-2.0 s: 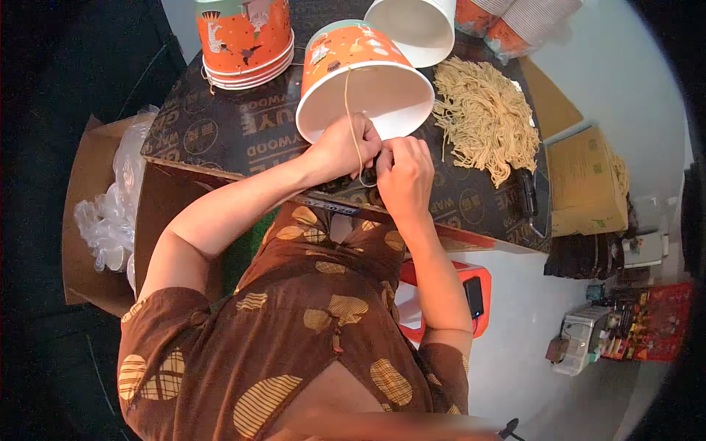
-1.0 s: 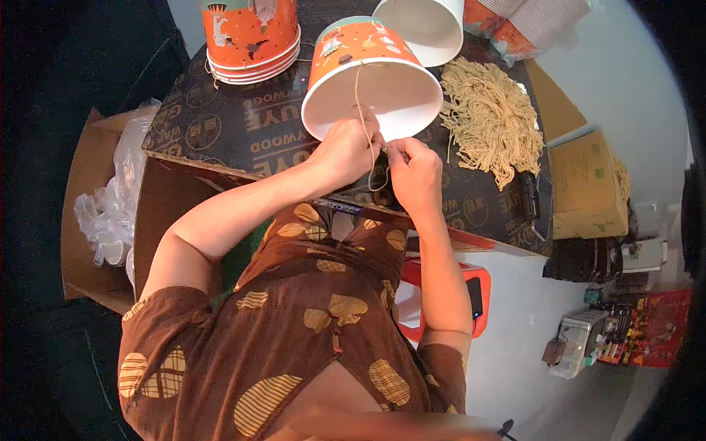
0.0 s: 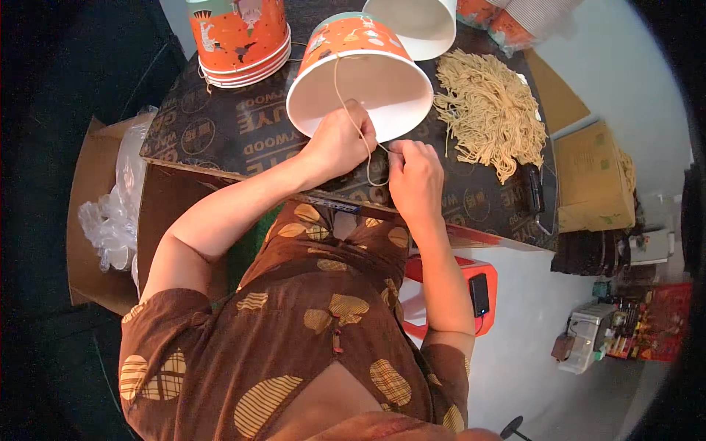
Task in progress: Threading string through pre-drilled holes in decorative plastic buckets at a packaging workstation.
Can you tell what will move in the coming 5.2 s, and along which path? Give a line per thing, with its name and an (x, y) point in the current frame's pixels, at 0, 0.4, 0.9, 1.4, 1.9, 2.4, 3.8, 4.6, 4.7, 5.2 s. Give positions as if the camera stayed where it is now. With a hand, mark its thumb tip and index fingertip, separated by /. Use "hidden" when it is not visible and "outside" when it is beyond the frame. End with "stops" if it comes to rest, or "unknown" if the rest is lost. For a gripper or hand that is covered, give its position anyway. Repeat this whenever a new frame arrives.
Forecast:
orange printed bucket: (359, 75) (359, 77) (361, 81) (383, 87) (337, 121) (243, 109) (110, 47) (221, 0) (217, 6) (219, 24)
beige string: (367, 149) (368, 150) (367, 148) (349, 129) (311, 158) (264, 197) hidden hidden hidden hidden
left hand: (370, 135)/(364, 136) (362, 132)/(358, 134) (365, 134)/(357, 134) (281, 153)/(287, 153) (323, 147)/(274, 2) (142, 86)/(116, 45) unknown
right hand: (394, 152)/(396, 149) (395, 167)/(397, 165) (389, 168)/(389, 168) (414, 137)/(431, 136) (398, 151)/(431, 115) (365, 169)/(402, 102) (440, 160)/(444, 137) (435, 163)/(437, 149) stops

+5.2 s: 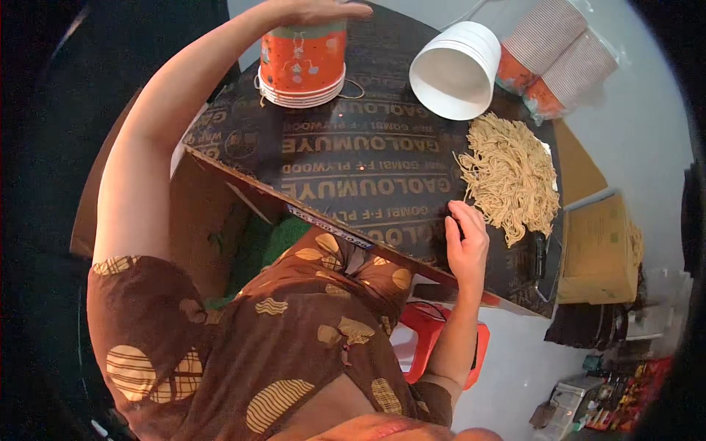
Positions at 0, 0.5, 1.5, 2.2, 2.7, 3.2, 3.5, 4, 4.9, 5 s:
orange printed bucket: (452, 78) (459, 82) (454, 106) (423, 133) (426, 141) (434, 140) (434, 149) (432, 160) (427, 164) (420, 163)
beige string: hidden hidden hidden hidden (416, 228) (443, 228) (427, 224) (420, 218) (419, 218) (449, 212)
left hand: (367, 13)/outside (448, 52)/(459, 46) (445, 65)/(475, 66) (348, 85)/(368, 72) (392, 159)/(382, 137) (394, 186)/(386, 185) (387, 196)/(384, 193) (380, 214)/(396, 198) (377, 222)/(394, 202) (377, 223)/(394, 200)
right hand: (451, 220)/(454, 206) (447, 220)/(452, 208) (476, 214)/(475, 210) (470, 203)/(470, 199) (426, 229)/(429, 223) (377, 261)/(372, 249) (422, 233)/(426, 236) (423, 226)/(418, 247) (419, 220)/(420, 233) (417, 222)/(422, 233)

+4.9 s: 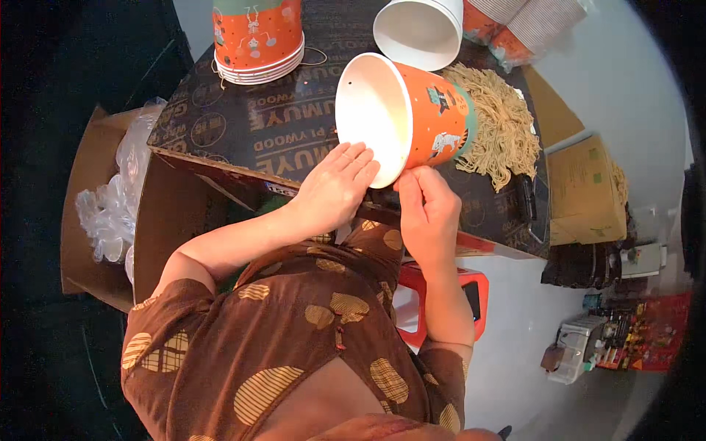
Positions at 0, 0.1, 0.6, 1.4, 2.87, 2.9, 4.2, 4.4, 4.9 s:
orange printed bucket: (403, 118) (396, 118) (380, 109) (373, 103) (386, 103) (389, 103) (394, 105) (396, 105) (389, 102)
beige string: (404, 173) (433, 163) (414, 161) (400, 156) (412, 158) (412, 159) (377, 191) (376, 191) (381, 188)
left hand: (360, 186)/(374, 162) (360, 187)/(373, 160) (364, 166)/(368, 157) (392, 144)/(388, 153) (405, 161)/(402, 164) (405, 162)/(403, 165) (404, 159)/(398, 164) (404, 161)/(398, 164) (394, 166)/(395, 165)
right hand: (404, 176)/(408, 189) (402, 178)/(410, 189) (413, 167)/(417, 177) (406, 157)/(409, 165) (417, 162)/(416, 166) (417, 161)/(416, 165) (409, 167)/(411, 168) (407, 169)/(410, 175) (412, 170)/(414, 170)

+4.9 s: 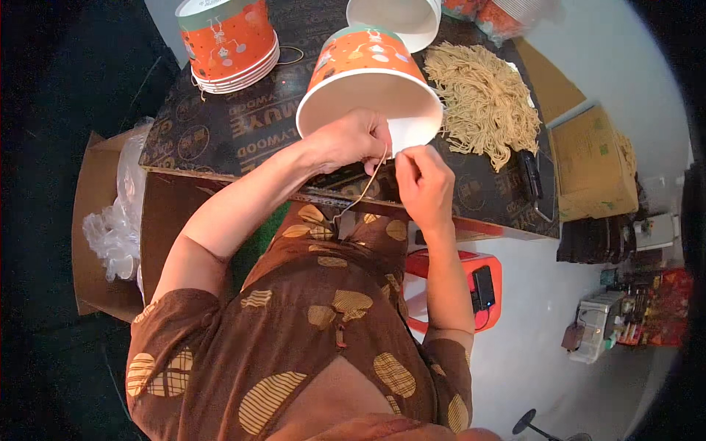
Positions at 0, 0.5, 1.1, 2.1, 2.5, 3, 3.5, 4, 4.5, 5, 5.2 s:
orange printed bucket: (368, 90) (373, 91) (373, 91) (368, 89) (371, 87) (374, 88) (374, 86) (375, 82) (370, 78) (358, 78) (353, 79)
beige string: (372, 180) (369, 185) (370, 176) (369, 174) (371, 178) (377, 179) (377, 180) (383, 175) (387, 178) (380, 183) (379, 185)
left hand: (383, 155)/(384, 154) (386, 147)/(390, 142) (384, 146)/(384, 143) (378, 142)/(378, 147) (382, 144)/(373, 151) (390, 150)/(382, 155) (385, 147)/(381, 152) (381, 148)/(384, 146) (384, 139)/(387, 141) (382, 138)/(384, 143) (382, 129)/(383, 129)
right hand: (402, 158)/(404, 157) (400, 153)/(403, 134) (399, 155)/(395, 137) (398, 169)/(405, 166) (401, 171)/(406, 166) (399, 171)/(406, 168) (396, 158)/(404, 160) (402, 152)/(406, 160) (405, 151)/(409, 147) (395, 148)/(400, 145) (391, 148)/(397, 146)

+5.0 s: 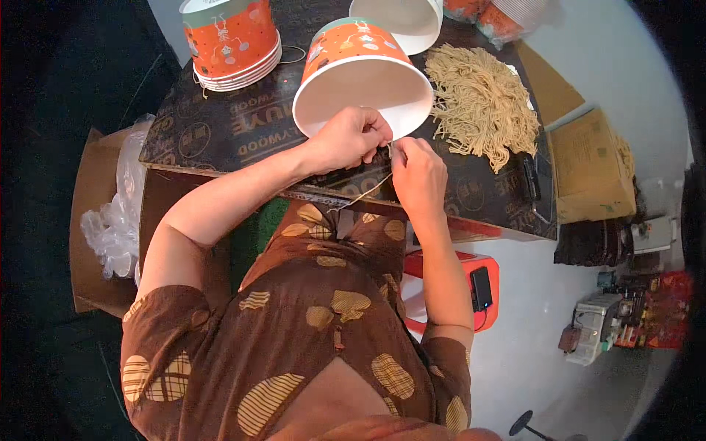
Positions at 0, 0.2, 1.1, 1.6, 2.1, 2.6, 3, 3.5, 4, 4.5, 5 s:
left hand: (383, 138)/(385, 143) (383, 130)/(384, 130) (378, 139)/(378, 145) (373, 136)/(372, 140) (370, 135)/(369, 141) (376, 135)/(380, 134) (378, 129)/(375, 137) (366, 121)/(375, 122) (370, 138)/(365, 138) (370, 137)/(369, 137) (372, 130)/(369, 132)
right hand: (396, 149)/(401, 146) (392, 148)/(398, 146) (392, 136)/(399, 136) (393, 135)/(396, 136) (388, 136)/(391, 132) (387, 137)/(391, 131) (391, 138)/(394, 131) (384, 137)/(390, 138) (386, 137)/(391, 137) (382, 142)/(386, 137) (384, 140)/(385, 140)

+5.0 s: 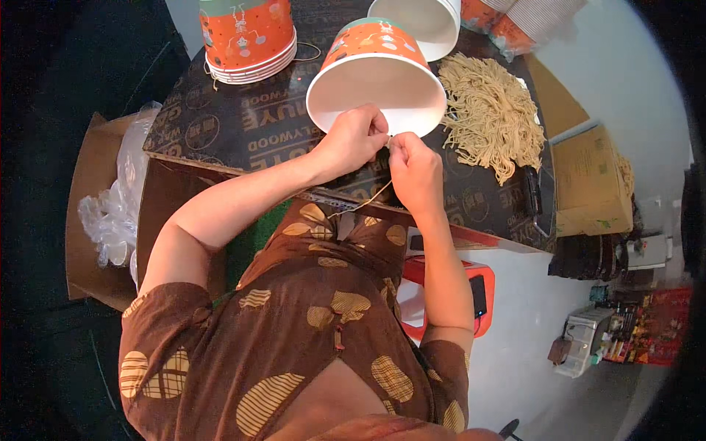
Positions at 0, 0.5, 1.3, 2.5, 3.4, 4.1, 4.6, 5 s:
orange printed bucket: (376, 76) (385, 78) (379, 82) (386, 73) (325, 68) (348, 86) (374, 100) (376, 105)
beige string: (382, 190) (382, 189) (395, 162) (406, 152) (385, 166) (346, 192) (343, 198) (339, 199)
left hand: (383, 135)/(380, 136) (380, 143)/(376, 149) (378, 133)/(368, 137) (342, 48)/(336, 48) (308, 103)/(321, 95) (322, 122)/(337, 116) (343, 139)/(353, 130) (340, 138)/(350, 131)
right hand: (394, 146)/(396, 145) (396, 141)/(396, 144) (407, 167)/(408, 165) (391, 230)/(391, 227) (503, 224)/(507, 212) (449, 203)/(470, 178) (419, 207)/(439, 160) (418, 205)/(434, 160)

